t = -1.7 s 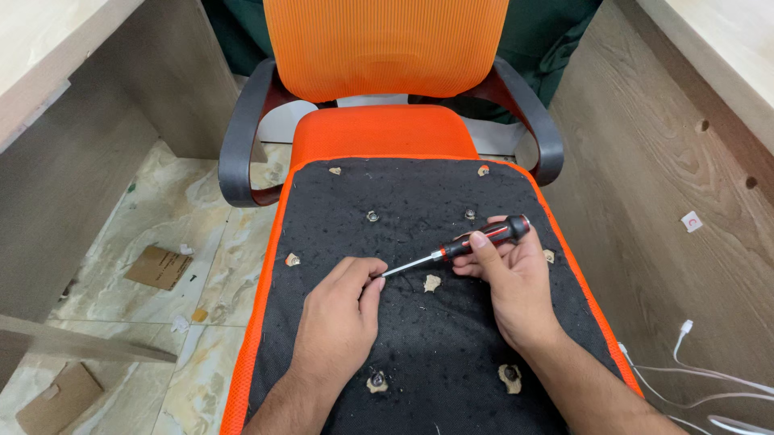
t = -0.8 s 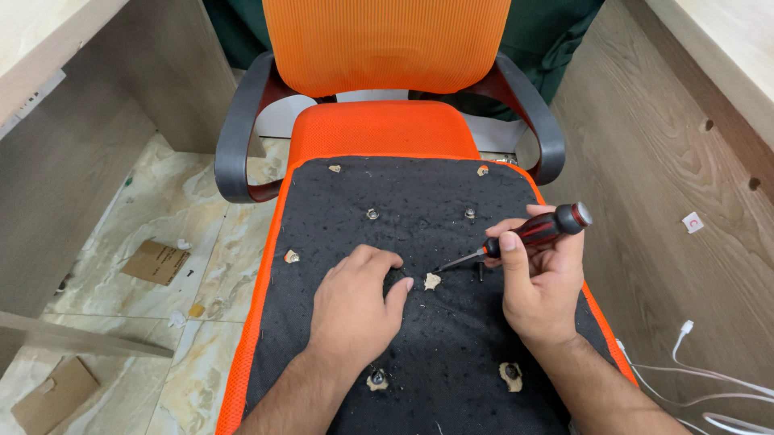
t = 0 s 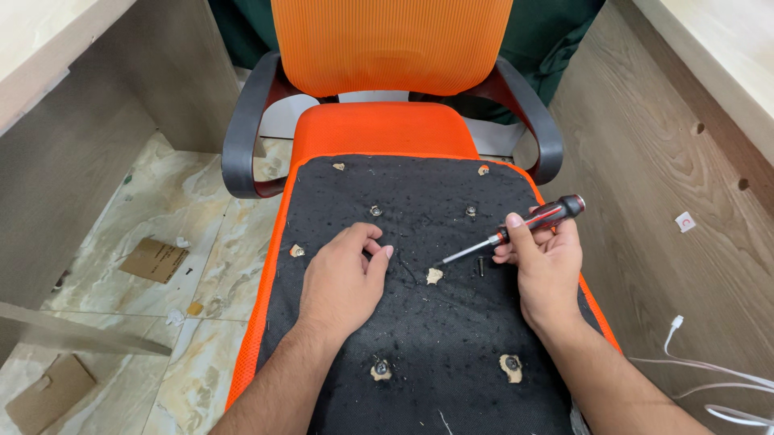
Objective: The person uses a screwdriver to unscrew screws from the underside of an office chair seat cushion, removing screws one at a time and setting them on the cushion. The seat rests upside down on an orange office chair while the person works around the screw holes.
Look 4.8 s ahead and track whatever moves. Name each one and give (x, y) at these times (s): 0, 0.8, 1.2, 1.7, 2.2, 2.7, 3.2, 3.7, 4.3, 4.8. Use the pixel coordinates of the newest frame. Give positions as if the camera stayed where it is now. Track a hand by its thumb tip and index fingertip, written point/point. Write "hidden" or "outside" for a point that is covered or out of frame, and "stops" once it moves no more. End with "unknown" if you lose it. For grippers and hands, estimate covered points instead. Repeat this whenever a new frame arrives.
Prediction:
red and black screwdriver: (518, 228) (489, 237) (486, 242) (468, 242) (475, 252) (483, 248) (548, 229) (546, 223) (544, 221) (517, 224)
small black screw: (480, 266) hidden hidden hidden (430, 270) stops
left hand: (387, 253)/(378, 239) (387, 254)/(376, 231) (388, 256)/(379, 237) (444, 292)/(431, 262) (441, 273)/(431, 250) (439, 272)/(438, 262) (437, 276)/(434, 265) stops
right hand: (516, 218)/(529, 213) (467, 257)/(486, 242) (468, 259)/(485, 244) (440, 266)/(449, 247) (438, 269)/(456, 255) (460, 249)/(461, 256) (571, 210)/(530, 231) (532, 216)/(525, 217) (519, 227)/(531, 206) (485, 244)/(505, 213)

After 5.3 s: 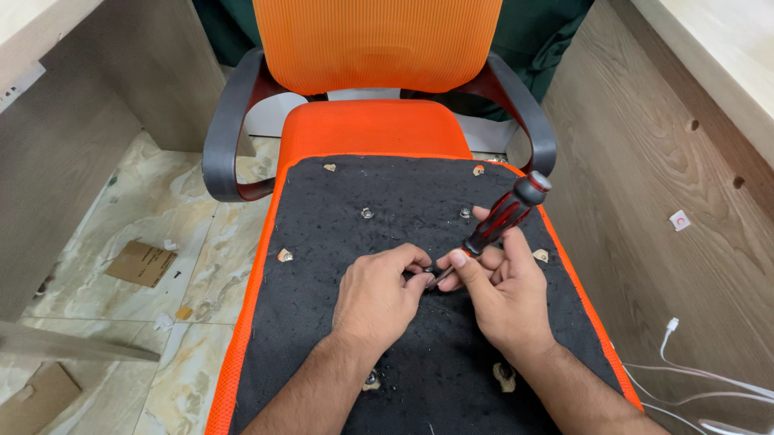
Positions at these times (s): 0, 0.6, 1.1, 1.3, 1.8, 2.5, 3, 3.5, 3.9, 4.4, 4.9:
red and black screwdriver: (490, 228) (507, 229) (504, 226) (506, 220) (506, 223) (493, 212) (497, 213) (478, 210) (470, 201) (458, 199) (476, 204)
right hand: (460, 256)/(475, 215) (473, 248)/(500, 199) (468, 245)/(499, 195) (470, 242)/(500, 194) (470, 246)/(490, 205) (460, 247)/(460, 237) (458, 246)/(455, 228) (439, 255)/(442, 255) (439, 253)/(438, 245) stops

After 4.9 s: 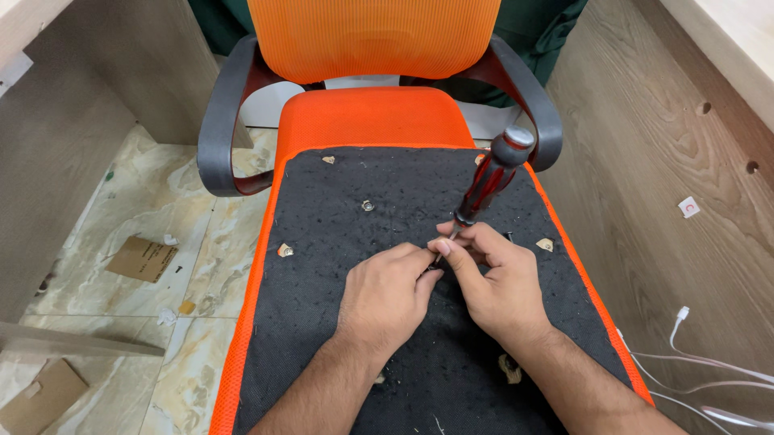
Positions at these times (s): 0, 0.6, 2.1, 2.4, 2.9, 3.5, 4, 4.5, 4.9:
red and black screwdriver: (480, 195) (492, 195) (491, 213) (493, 196) (498, 202) (497, 205) (457, 204) (450, 239) (446, 245)
left hand: (437, 273)/(432, 263) (434, 274)/(432, 261) (432, 274)/(430, 267) (434, 274)/(434, 257) (432, 274)/(434, 259) (432, 274)/(432, 262) (437, 268)/(437, 251) (432, 274)/(387, 199) (432, 274)/(380, 190)
right hand: (443, 248)/(442, 236) (447, 247)/(451, 240) (441, 255)/(448, 248) (453, 245)/(450, 232) (453, 243)/(454, 237) (448, 246)/(456, 241) (468, 241)/(459, 249) (462, 272)/(470, 287) (465, 280)/(475, 289)

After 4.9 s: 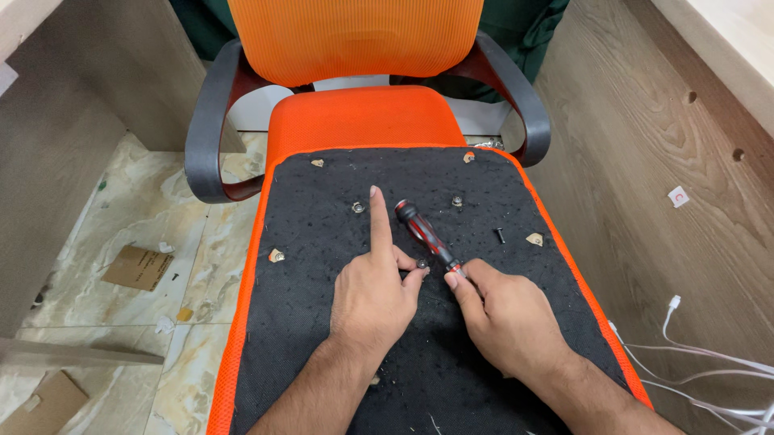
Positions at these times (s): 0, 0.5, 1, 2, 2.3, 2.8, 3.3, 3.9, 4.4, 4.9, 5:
red and black screwdriver: (434, 245) (428, 252) (438, 237) (426, 255) (428, 247) (435, 234) (426, 249) (426, 250) (427, 251) (510, 214) (523, 208)
left hand: (421, 275)/(366, 192) (419, 275)/(367, 195) (422, 273)/(368, 194) (420, 275)/(371, 194) (420, 275)/(373, 195) (420, 273)/(370, 191) (421, 272)/(367, 193) (420, 273)/(374, 195) (417, 275)/(377, 197) (442, 284)/(450, 251) (438, 285)/(443, 267)
right hand: (454, 280)/(465, 289) (449, 279)/(461, 299) (453, 273)/(461, 279) (444, 287)/(453, 290) (449, 282)/(455, 286) (456, 275)/(464, 283) (447, 282)/(460, 294) (445, 283)/(454, 289) (451, 286)/(460, 294) (502, 243)/(504, 231) (522, 234)/(506, 232)

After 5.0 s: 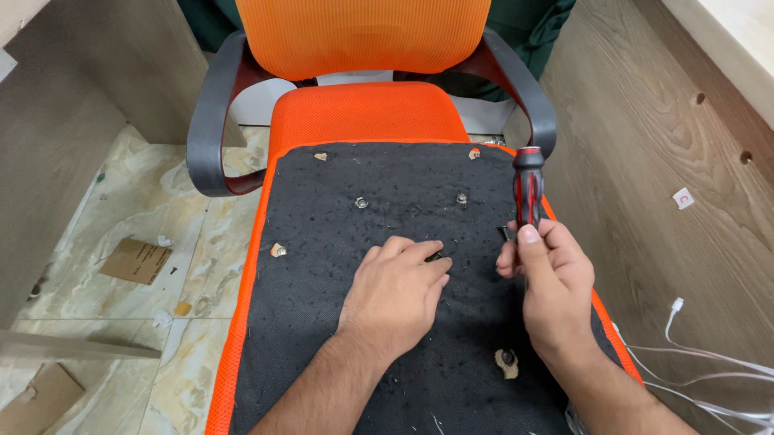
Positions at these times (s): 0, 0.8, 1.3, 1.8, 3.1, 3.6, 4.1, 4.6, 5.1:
red and black screwdriver: (528, 205) (559, 218) (532, 228) (512, 230) (519, 242) stops
small black screw: (434, 256) (406, 252) hidden hidden hidden hidden hidden hidden hidden
left hand: (441, 282)/(445, 264) (410, 257)/(410, 244) (391, 259)/(399, 265) (436, 269)/(427, 268) (433, 270)/(426, 269) (430, 270)/(425, 268) stops
right hand: (527, 231)/(510, 229) (545, 219)/(556, 211) (512, 232)/(527, 215) (485, 240)/(507, 221) (544, 220)/(564, 202) (548, 236)/(568, 201) (535, 226)/(566, 191) (539, 232)/(570, 186) (528, 231)/(560, 197)

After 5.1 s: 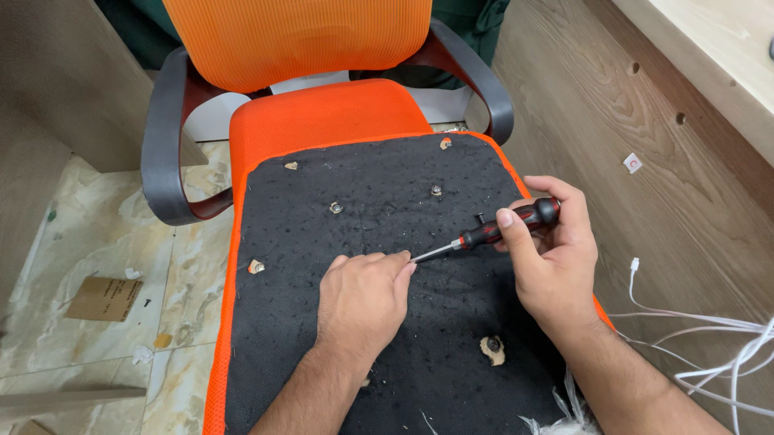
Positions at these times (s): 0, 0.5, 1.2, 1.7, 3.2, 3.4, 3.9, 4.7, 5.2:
left hand: (410, 267)/(406, 259) (408, 268)/(403, 261) (410, 267)/(402, 260) (411, 266)/(405, 256) (408, 267)/(395, 263) (409, 267)/(397, 269) (409, 264)/(396, 265) (403, 266)/(395, 268) (403, 265)/(393, 271)
right hand: (502, 216)/(528, 181) (498, 220)/(525, 185) (482, 232)/(514, 190) (498, 228)/(516, 194) (491, 244)/(512, 203) (485, 235)/(515, 199) (472, 250)/(509, 197) (465, 244)/(495, 202) (488, 227)/(525, 173)

